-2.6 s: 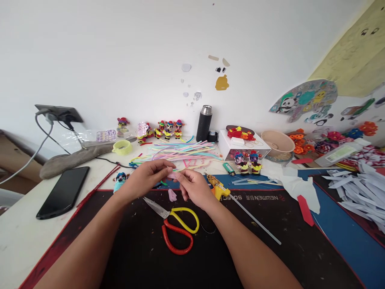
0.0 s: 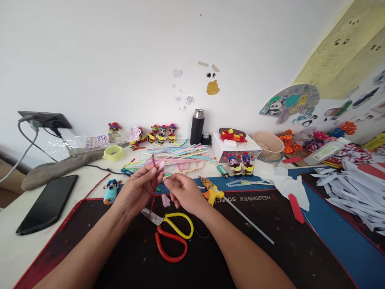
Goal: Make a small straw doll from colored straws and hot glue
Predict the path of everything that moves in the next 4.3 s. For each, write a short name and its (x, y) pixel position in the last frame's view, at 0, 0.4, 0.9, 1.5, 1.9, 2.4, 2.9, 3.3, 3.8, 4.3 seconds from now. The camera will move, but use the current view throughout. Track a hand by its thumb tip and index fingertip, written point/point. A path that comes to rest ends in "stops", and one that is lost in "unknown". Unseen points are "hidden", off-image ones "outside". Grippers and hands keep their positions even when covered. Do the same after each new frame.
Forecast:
red straw strip: (153, 186) (166, 187) (173, 181) (167, 191) (165, 198) (169, 205) (168, 208) (169, 210) stops
small pink straw doll piece: (161, 166) (172, 166) (166, 168) (156, 165) (159, 168) (167, 171) (168, 174) (167, 176) (167, 177) (167, 179)
left hand: (159, 169)/(155, 166) (171, 168)/(167, 168) (169, 167)/(165, 163) (158, 164)/(160, 164) (163, 167)/(161, 171) (168, 172)/(168, 169) (167, 172)/(168, 172) (166, 173)/(165, 173) (167, 171)/(168, 173) (168, 177)/(168, 173)
right hand: (163, 180)/(165, 185) (158, 184)/(167, 194) (166, 176)/(170, 193) (158, 186)/(166, 203) (159, 184)/(163, 194) (164, 180)/(167, 193) (162, 184)/(166, 196) stops

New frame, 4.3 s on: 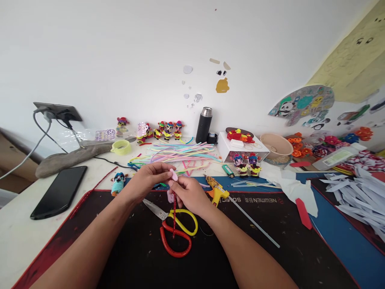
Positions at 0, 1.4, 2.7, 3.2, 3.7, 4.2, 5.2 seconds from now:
red straw strip: (175, 207) (175, 201) (170, 195) (167, 193) (168, 202) (170, 206) (167, 194)
small pink straw doll piece: (173, 175) (173, 179) (165, 172) (161, 170) (166, 175) (170, 179) (166, 170)
yellow hot glue gun: (217, 190) (217, 190) (215, 191) (216, 191) (214, 191) (217, 188) (202, 180)
left hand: (175, 173)/(175, 170) (178, 178)/(172, 181) (173, 176)/(169, 179) (169, 173)/(161, 179) (173, 179)/(168, 184) (177, 183)/(173, 187) (173, 173)/(165, 180)
right hand: (167, 181)/(171, 193) (170, 179)/(176, 189) (210, 194)/(219, 209) (220, 194)/(221, 203) (207, 193)/(217, 208) (216, 192)/(220, 203) (202, 185)/(197, 189)

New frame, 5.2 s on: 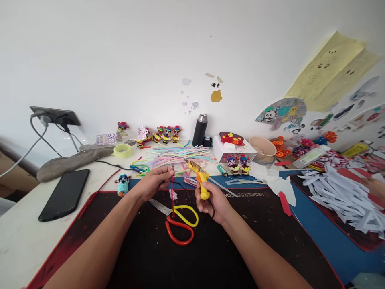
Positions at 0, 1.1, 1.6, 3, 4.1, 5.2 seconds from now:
red straw strip: (172, 191) (171, 188) (168, 188) (168, 189) (166, 185) (166, 185)
small pink straw doll piece: (170, 170) (169, 166) (165, 163) (166, 164) (164, 162) (163, 162)
yellow hot glue gun: (202, 177) (197, 165) (191, 168) stops
left hand: (177, 172)/(169, 179) (174, 167)/(168, 174) (170, 165)/(165, 172) (172, 166)/(166, 173) (170, 164)/(161, 172) (168, 164)/(162, 172)
right hand: (202, 182)/(197, 186) (195, 167)/(188, 169) (189, 169)/(181, 179) (189, 168)/(186, 180) (187, 169)/(185, 183) (188, 168)/(185, 179)

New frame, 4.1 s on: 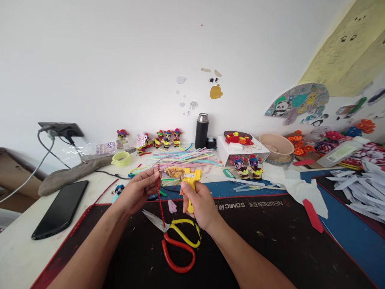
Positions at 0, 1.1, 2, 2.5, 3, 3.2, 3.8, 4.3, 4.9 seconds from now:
red straw strip: (159, 197) (159, 198) (161, 199) (164, 203) (167, 190) (164, 191) (178, 190) stops
small pink straw doll piece: (156, 170) (155, 171) (158, 175) (161, 177) (158, 172) (158, 170) (168, 176) (163, 174) (163, 173)
yellow hot glue gun: (188, 178) (192, 177) (217, 192) (215, 193) (218, 194) stops
left hand: (163, 173)/(155, 182) (161, 173)/(156, 182) (163, 176)/(160, 184) (167, 179)/(163, 187) unknown
right hand: (181, 179)/(182, 194) (183, 177)/(182, 189) (215, 184)/(209, 202) (204, 197)/(207, 207) (159, 185)/(166, 186) (157, 181)/(163, 186) (171, 176)/(169, 184) (171, 177)/(169, 190) (172, 178)/(171, 190)

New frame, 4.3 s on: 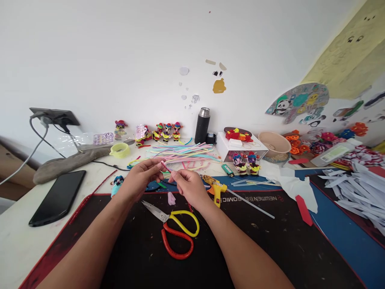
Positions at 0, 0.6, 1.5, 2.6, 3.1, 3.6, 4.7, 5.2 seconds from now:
small pink straw doll piece: (164, 166) (164, 165) (162, 165) (162, 170) (160, 176) (161, 175) (164, 179) (163, 178)

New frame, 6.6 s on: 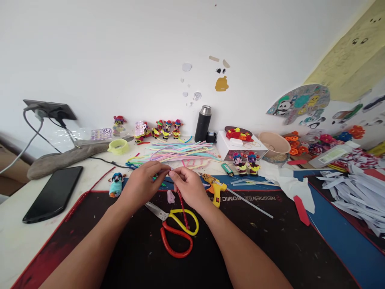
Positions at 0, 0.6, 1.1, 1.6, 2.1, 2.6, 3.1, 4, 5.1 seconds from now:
red straw strip: (182, 201) (171, 202) (171, 202) (173, 200) (173, 196) (174, 198) (173, 198) (175, 196) (171, 197)
left hand: (169, 171)/(173, 172) (172, 170)/(171, 172) (172, 168)/(168, 171) (172, 168)/(168, 173) (171, 170)/(168, 173) (172, 171)/(170, 173) (171, 168)/(168, 174) (160, 161)/(160, 168) (167, 171)/(169, 169)
right hand: (169, 172)/(169, 178) (166, 174)/(167, 186) (166, 173)/(167, 186) (166, 174)/(168, 187) (166, 174)/(170, 181) (167, 176)/(168, 179) (166, 176)/(168, 180) (168, 175)/(171, 180) (167, 174)/(169, 183)

